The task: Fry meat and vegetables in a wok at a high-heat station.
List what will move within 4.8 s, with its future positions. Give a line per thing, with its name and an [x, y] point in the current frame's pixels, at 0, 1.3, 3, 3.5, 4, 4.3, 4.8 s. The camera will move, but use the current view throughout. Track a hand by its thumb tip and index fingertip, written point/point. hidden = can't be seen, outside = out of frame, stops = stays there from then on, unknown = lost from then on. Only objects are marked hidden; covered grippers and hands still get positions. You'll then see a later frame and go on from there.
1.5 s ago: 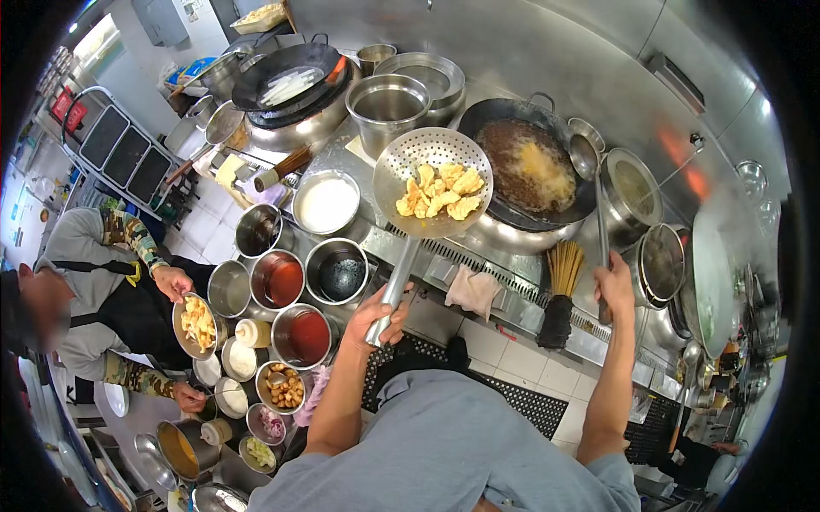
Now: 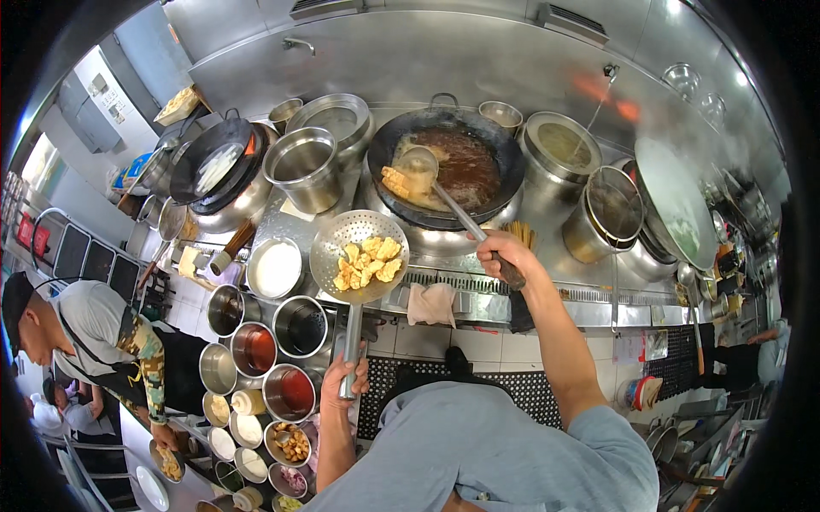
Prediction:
perforated steel skimmer with fried pieces: [359, 256] [363, 258] [351, 238] stops
long-handled steel ladle: [416, 166] [449, 135] hidden [552, 230] stops
wire mesh strainer: [615, 205] [615, 205] hidden [479, 138] [457, 172] [451, 173] [454, 166]
large steel mixing bowl: hidden hidden outside outside outside outside [334, 343]
fried pork belly chunks: [401, 183] [431, 187] [431, 187] [431, 187] [431, 178] [426, 179] [426, 184]
left hand: [348, 361]/[361, 342] [353, 364]/[364, 345] [440, 474]/[447, 477] outside outside outside [347, 392]/[320, 384]
right hand: [482, 245]/[470, 235] [479, 187]/[482, 191] [592, 211]/[595, 226] [542, 171]/[552, 178] [518, 213]/[510, 202] [520, 215]/[509, 202] [525, 228]/[512, 210]

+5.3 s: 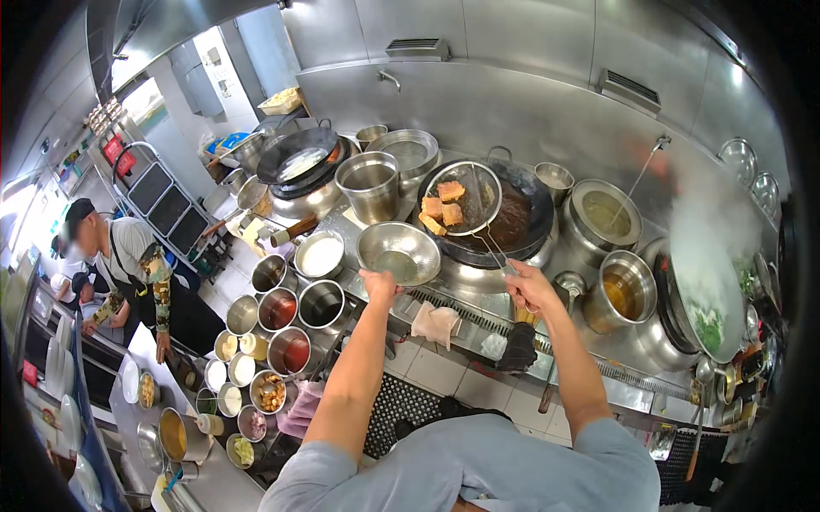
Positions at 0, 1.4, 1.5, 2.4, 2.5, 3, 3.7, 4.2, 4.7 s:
long-handled steel ladle: [569, 285] [569, 285] [569, 285] [569, 285] [569, 285] [569, 285] [569, 285] [569, 285] [577, 260]
wire mesh strainer: [463, 197] [583, 224] [583, 225] hidden hidden hidden hidden [630, 279] [630, 279]
large steel mixing bowl: [398, 253] [370, 272] [370, 271] [295, 397] [286, 427] [233, 501] [192, 495] [192, 495] hidden
fried pork belly chunks: [442, 207] [374, 268] [375, 267] [298, 383] [287, 415] [234, 497] [195, 497] [195, 497] hidden
tan cloth: outside outside outside outside outside outside outside [249, 431] [425, 273]
left hand: [386, 271]/[369, 266] [354, 302]/[348, 291] [354, 304]/[347, 292] [312, 431]/[297, 425] [309, 460]/[293, 457] [257, 509]/outside outside [245, 440]/[258, 406] [401, 261]/[431, 264]
right hand: [509, 275]/[508, 257] [591, 307]/[597, 286] [589, 309]/[595, 289] [533, 266]/[535, 248] [464, 284]/[455, 268] [354, 405]/[342, 397] [337, 431]/[332, 423] [481, 361]/[492, 343] [557, 382]/[560, 378]

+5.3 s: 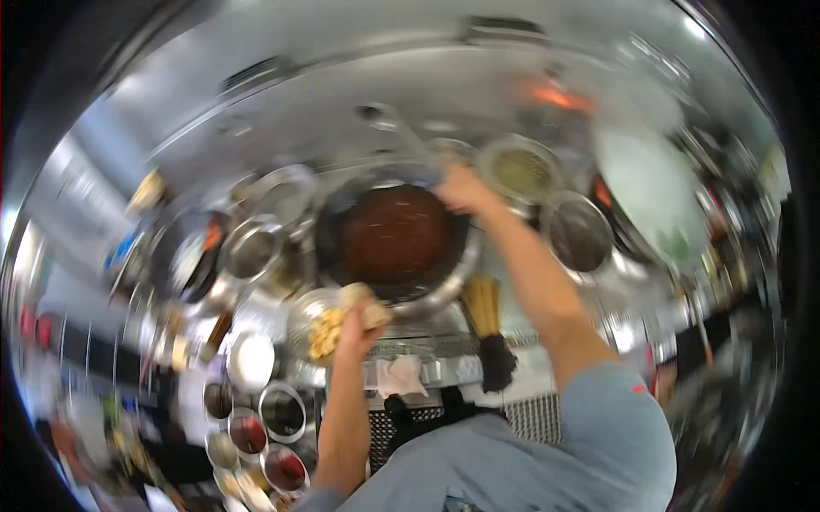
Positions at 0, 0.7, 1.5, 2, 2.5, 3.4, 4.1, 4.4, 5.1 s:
long-handled steel ladle: [378, 116] [364, 220] [364, 220] [354, 186] [410, 120] [363, 158] [293, 152] [269, 163] [266, 155]
wire mesh strainer: [577, 232] [568, 232] [239, 249] stops
tan cloth: [364, 306] [410, 321] [416, 324] [407, 304] [363, 311] [356, 308] [296, 312] [283, 311] [275, 305]
black wok: [395, 232] [395, 232] [395, 232] [395, 232] [395, 232] [382, 235] [320, 233] [302, 234] [297, 224]
left hand: [357, 303]/[363, 301] [412, 334]/[409, 322] [437, 329]/[433, 309] [427, 307]/[419, 285] [344, 296]/[371, 296] [368, 290]/[371, 289] [299, 289]/[307, 291] [286, 289]/[293, 287] [275, 284]/[283, 283]
right hand: [439, 193]/[442, 186] [602, 337]/[602, 336] [252, 311]/[254, 317] [424, 370]/[428, 358] [488, 221]/[486, 206] [404, 135]/[404, 141] [320, 132]/[322, 136] [289, 141]/[290, 146] [279, 139]/[283, 142]

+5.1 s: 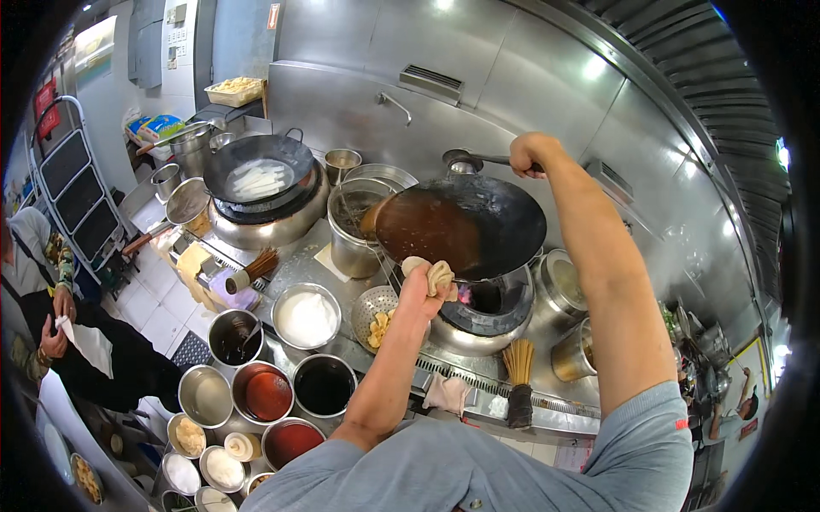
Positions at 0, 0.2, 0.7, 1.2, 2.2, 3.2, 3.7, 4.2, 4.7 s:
long-handled steel ladle: [461, 161] [459, 159] [460, 150] [455, 136] [409, 104] [556, 276] [570, 289] [470, 343] [292, 435]
tan cloth: [432, 275] [428, 273] [431, 265] [431, 256] [461, 255] [430, 326] [421, 403] outside outside
black wok: [460, 228] [459, 225] [462, 215] [462, 201] [459, 169] [486, 275] stops
left hand: [428, 259]/[440, 263] [428, 257]/[440, 261] [425, 249]/[439, 252] [423, 237]/[437, 242] [453, 238]/[478, 244] [438, 311]/[439, 320] [434, 403]/[424, 392] outside outside
right hand: [526, 172]/[525, 175] [524, 169]/[522, 173] [523, 160]/[521, 165] [521, 152]/[519, 158] [476, 133]/[472, 124] [575, 326]/[574, 322] [554, 391]/[555, 384] [522, 486]/[514, 481] [420, 488]/[405, 465]

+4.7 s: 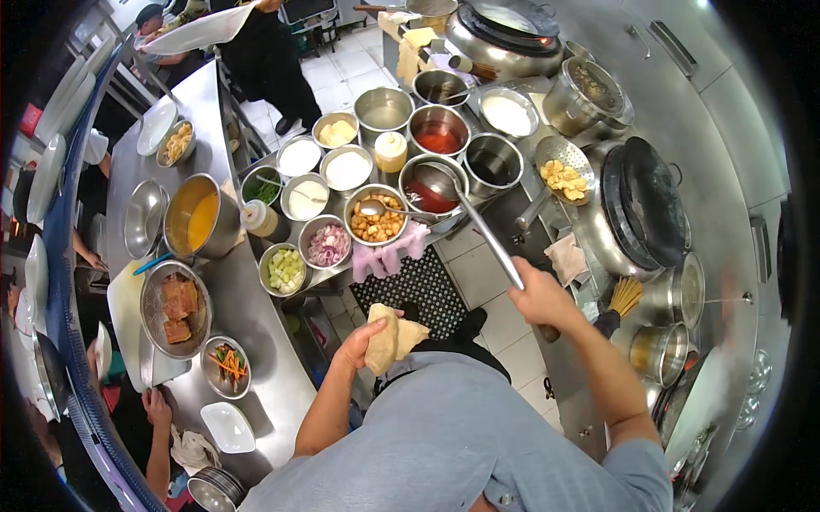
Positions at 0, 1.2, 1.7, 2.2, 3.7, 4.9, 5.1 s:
long-handled steel ladle: [436, 183] [500, 192] [657, 185] [684, 211] [699, 225] [667, 208] [667, 208]
tan cloth: [391, 338] [437, 338] [327, 359] [249, 379] [648, 153] [386, 392] [331, 371]
small steel bowl: [227, 367] [227, 367] [227, 367] [219, 364] [667, 193] [338, 353] [241, 343]
sliced carrots and green peppers: [228, 364] [228, 364] [228, 364] [223, 366] [664, 210] [646, 219] [646, 219]
left hand: [386, 315]/[403, 310] [436, 315]/[438, 318] [300, 350]/[305, 340] [253, 349]/[253, 343] [651, 179]/[655, 172] [358, 379]/[356, 370] [301, 376]/[307, 361]
right hand: [514, 288]/[517, 262] [540, 276]/[527, 272] [675, 301]/[657, 283] [640, 289]/[651, 280] [659, 281]/[655, 265] [505, 278]/[501, 273] [389, 229]/[385, 222]

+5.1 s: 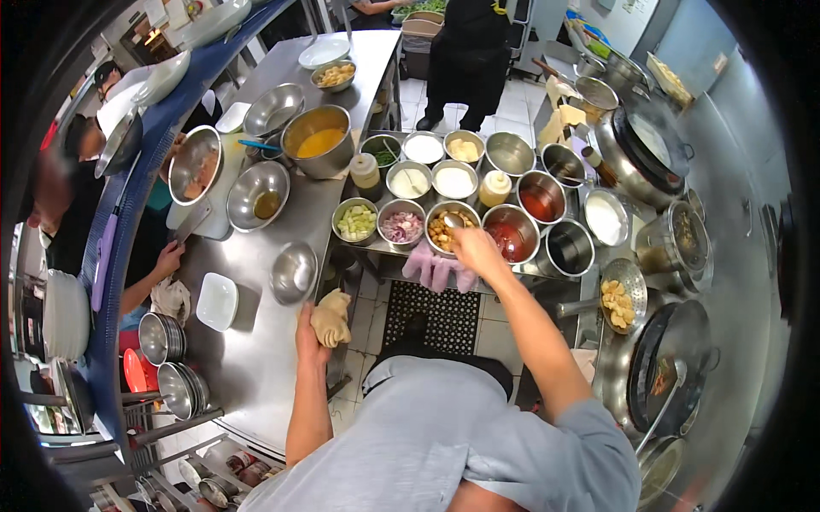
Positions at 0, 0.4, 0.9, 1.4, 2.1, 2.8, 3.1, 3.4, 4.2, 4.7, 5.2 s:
long-handled steel ladle: [679, 371] [679, 371] [679, 371] [679, 371] [679, 371] [679, 371] [679, 371] [699, 390] [713, 473] [712, 454] [656, 241]
tan cloth: [332, 317] [359, 317] [370, 280] [361, 318] [340, 355] [457, 292] [519, 330] [598, 348] [632, 340] [640, 226] [572, 214]
left hand: [306, 302]/[319, 297] [345, 292]/[347, 292] [373, 259]/[379, 258] [347, 294]/[364, 293] [315, 346]/[331, 337] [454, 264]/[482, 276] [530, 305]/[543, 319] [613, 325]/[608, 349] [640, 343]/[636, 334] [652, 232]/[646, 227] [581, 201]/[581, 207]
right hand: [455, 243]/[456, 236] [453, 232]/[450, 229] [656, 331]/[658, 331] [402, 226]/[400, 222] [371, 218]/[375, 215] [696, 340]/[701, 345] [672, 420]/[683, 429] [605, 430]/[605, 430] [650, 490]/[653, 488] [631, 492]/[641, 493] [585, 343]/[587, 341]

